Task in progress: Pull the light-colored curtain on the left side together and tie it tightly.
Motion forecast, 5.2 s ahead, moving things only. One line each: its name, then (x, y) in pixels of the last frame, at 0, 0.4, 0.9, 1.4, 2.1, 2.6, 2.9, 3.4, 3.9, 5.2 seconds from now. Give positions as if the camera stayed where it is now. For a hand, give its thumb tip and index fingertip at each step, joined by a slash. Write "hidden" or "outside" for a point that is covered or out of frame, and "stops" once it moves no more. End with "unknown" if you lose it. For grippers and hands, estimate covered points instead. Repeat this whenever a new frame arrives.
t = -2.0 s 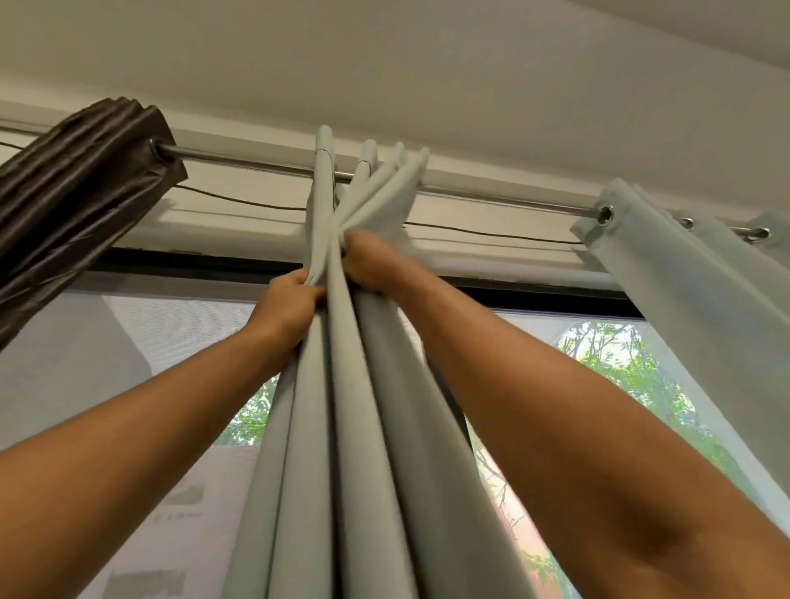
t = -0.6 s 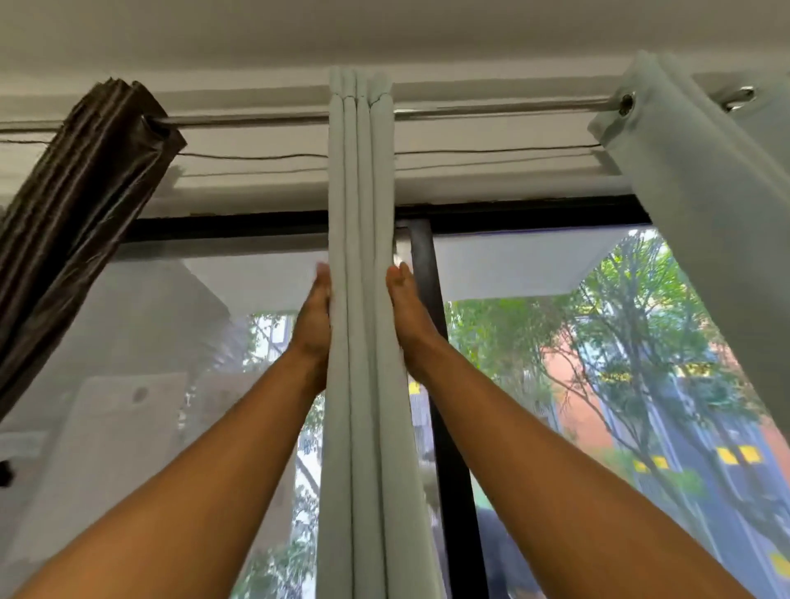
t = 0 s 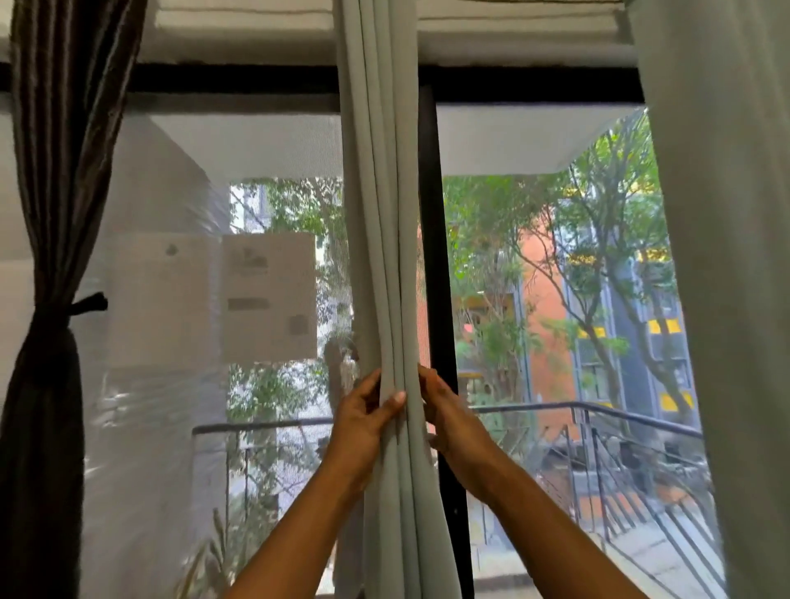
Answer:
light grey curtain: (395, 371) (407, 420) (410, 448) (403, 442) (386, 480) (388, 509) (387, 514) (381, 515) (388, 507) (396, 511)
left hand: (401, 390)/(405, 367) (425, 479)/(424, 442) (352, 495)/(334, 476) (338, 511)/(326, 493) (320, 568)/(310, 536) outside/(324, 567) (329, 543)/(329, 521) (326, 544)/(328, 527) (342, 535)/(341, 525) (348, 557)/(344, 542)
right hand: (422, 370)/(397, 365) (400, 401)/(422, 375) (436, 500)/(444, 502) (404, 544)/(434, 477) (364, 552)/(381, 506) (345, 597)/(350, 565) (341, 556)/(348, 530) (334, 567)/(337, 536) (345, 566)/(346, 535) (359, 566)/(357, 548)

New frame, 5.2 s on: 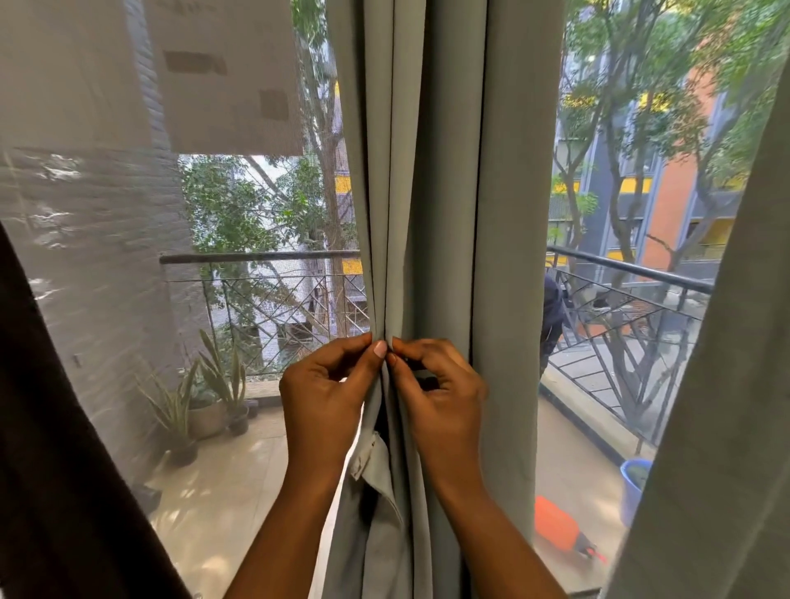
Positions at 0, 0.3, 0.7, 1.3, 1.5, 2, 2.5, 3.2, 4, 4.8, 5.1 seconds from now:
light grey curtain: (438, 303) (435, 298) (419, 297) (431, 295) (441, 298) (451, 305) (448, 301) (422, 292) (416, 309) (416, 306) (434, 303)
left hand: (382, 346)/(377, 332) (384, 343)/(377, 328) (351, 328)/(345, 318) (367, 343)/(354, 317) (393, 351)/(384, 334) (410, 357)/(406, 341) (388, 344)/(384, 336) (398, 347)/(394, 341) (405, 353)/(401, 344) (394, 346)/(382, 344) (412, 352)/(402, 342)
right hand: (395, 354)/(391, 338) (388, 362)/(382, 337) (450, 337)/(457, 308) (416, 355)/(425, 342) (416, 364)/(423, 345) (418, 370)/(419, 354) (482, 360)/(481, 328) (435, 353)/(443, 325) (416, 374)/(414, 351) (446, 320)/(462, 304) (485, 343)/(491, 323)

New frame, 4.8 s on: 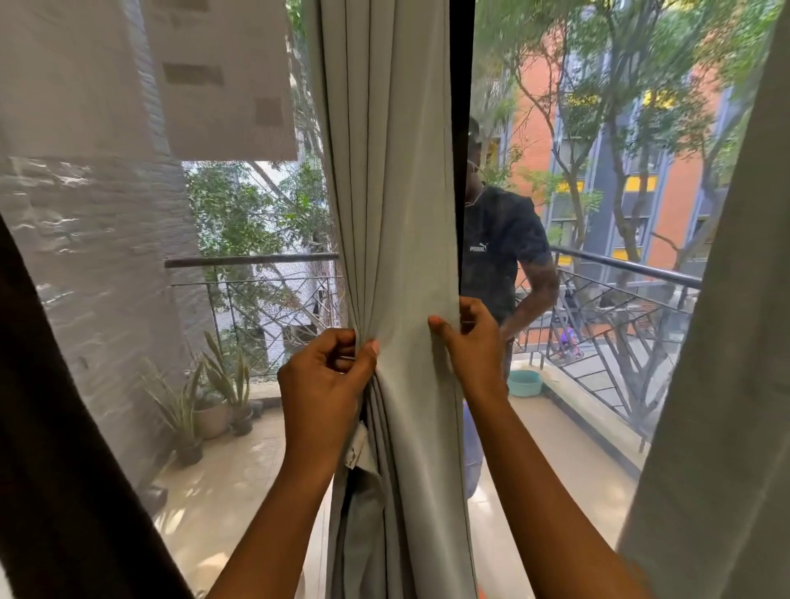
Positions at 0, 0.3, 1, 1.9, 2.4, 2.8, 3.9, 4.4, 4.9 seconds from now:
light grey curtain: (400, 303) (415, 299) (452, 302) (402, 309) (455, 308) (481, 308) (439, 306) (374, 307) (433, 313)
left hand: (376, 340)/(365, 339) (393, 346)/(384, 337) (453, 354)/(441, 349) (395, 359)/(403, 361) (413, 366)/(418, 358) (481, 365)/(482, 358) (431, 352)/(434, 365) (356, 365)/(370, 365) (387, 366)/(394, 367)
right hand: (431, 317)/(447, 301) (465, 338)/(470, 318) (464, 370)/(470, 359) (418, 335)/(427, 306) (501, 344)/(521, 342) (501, 376)/(498, 346) (471, 398)/(466, 384) (407, 354)/(415, 326) (488, 357)/(506, 355)

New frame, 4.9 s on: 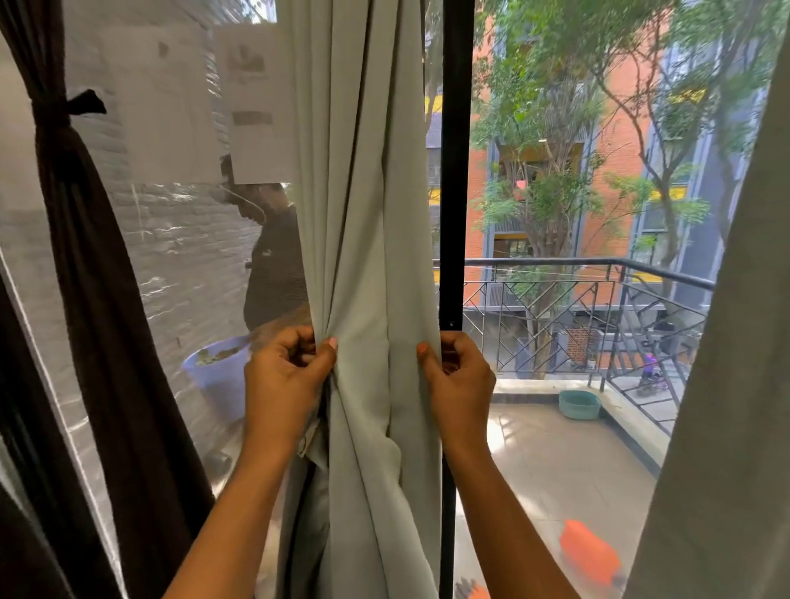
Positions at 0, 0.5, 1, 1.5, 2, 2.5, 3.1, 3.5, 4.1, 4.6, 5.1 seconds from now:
light grey curtain: (370, 303) (410, 299) (417, 298) (411, 293) (418, 298) (408, 302) (344, 292) (353, 288) (372, 292) (357, 299) (360, 302)
left hand: (332, 339)/(333, 339) (404, 350)/(399, 341) (417, 352)/(416, 347) (414, 347)/(411, 345) (419, 341)/(417, 338) (402, 336)/(401, 344) (318, 332)/(319, 330) (331, 328)/(319, 325) (367, 346)/(351, 326) (356, 341)/(336, 326) (348, 349)/(342, 331)
right hand: (421, 342)/(427, 340) (432, 361)/(437, 355) (433, 363)/(438, 359) (428, 362)/(433, 354) (434, 369)/(424, 350) (411, 371)/(424, 334) (365, 340)/(376, 322) (393, 347)/(397, 350) (392, 360)/(396, 366) (374, 358)/(377, 366) (373, 363)/(377, 365)

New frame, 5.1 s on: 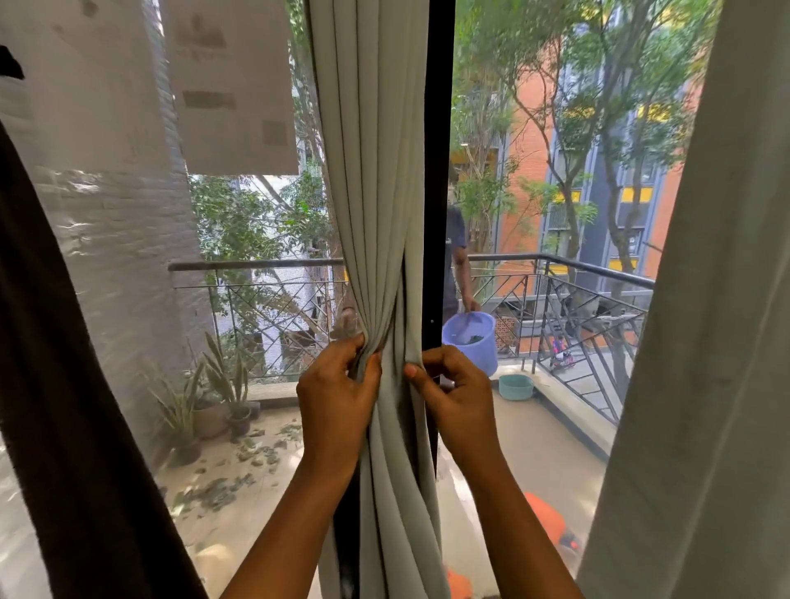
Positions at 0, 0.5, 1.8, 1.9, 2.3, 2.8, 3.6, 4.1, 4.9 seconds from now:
light grey curtain: (388, 303) (385, 309) (378, 302) (380, 303) (382, 310) (384, 320) (378, 321) (375, 316) (374, 305)
light grey fabric tieback strap: (368, 474) (368, 474) (368, 474) (368, 474) (368, 474) (383, 469) (454, 493) (447, 401) (404, 397)
left hand: (377, 353)/(367, 334) (383, 361)/(374, 340) (387, 325)/(360, 336) (392, 327)/(369, 338) (391, 326)/(380, 313) (391, 334)/(382, 314) (382, 335)/(379, 314) (376, 338)/(378, 319) (380, 341)/(374, 313)
right hand: (408, 365)/(412, 367) (394, 366)/(396, 340) (381, 370)/(379, 339) (383, 373)/(383, 341) (396, 394)/(397, 362) (372, 437)/(376, 401) (396, 460)/(406, 442) (443, 394)/(450, 393) (389, 397)/(394, 392)

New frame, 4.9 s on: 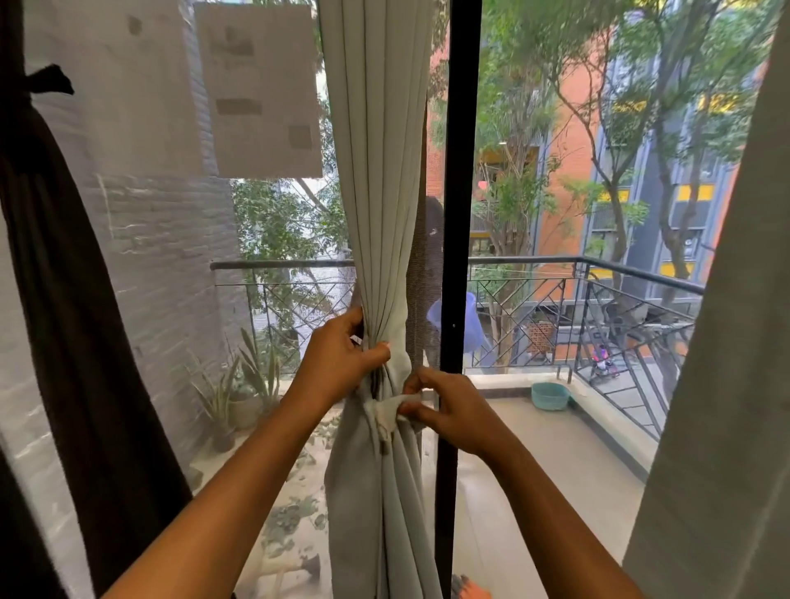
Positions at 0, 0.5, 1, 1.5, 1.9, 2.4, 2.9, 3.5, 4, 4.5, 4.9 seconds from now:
light grey curtain: (384, 309) (383, 305) (381, 311) (386, 302) (386, 300) (384, 302) (390, 298) (389, 301) (377, 296) (375, 292) (382, 296)
light grey fabric tieback strap: (407, 405) (450, 425) (398, 406) (423, 380) (410, 404) (394, 407) (394, 389) (347, 390) (360, 385) (412, 355) (403, 369)
left hand: (389, 346)/(385, 317) (393, 349)/(386, 312) (382, 352)/(384, 318) (389, 346)/(388, 311) (387, 351)/(390, 317) (384, 347)/(387, 314) (385, 344)/(388, 314) (353, 384)/(341, 395) (369, 344)/(371, 361) (358, 382)/(354, 358) (366, 374)/(365, 357)
right hand: (396, 404)/(402, 399) (408, 397)/(415, 387) (397, 400)/(398, 386) (408, 368)/(416, 362) (411, 371)/(415, 363) (391, 398)/(387, 379) (374, 400)/(388, 367) (382, 395)/(407, 364) (361, 408)/(385, 366) (403, 360)/(397, 359) (399, 367)/(391, 345)

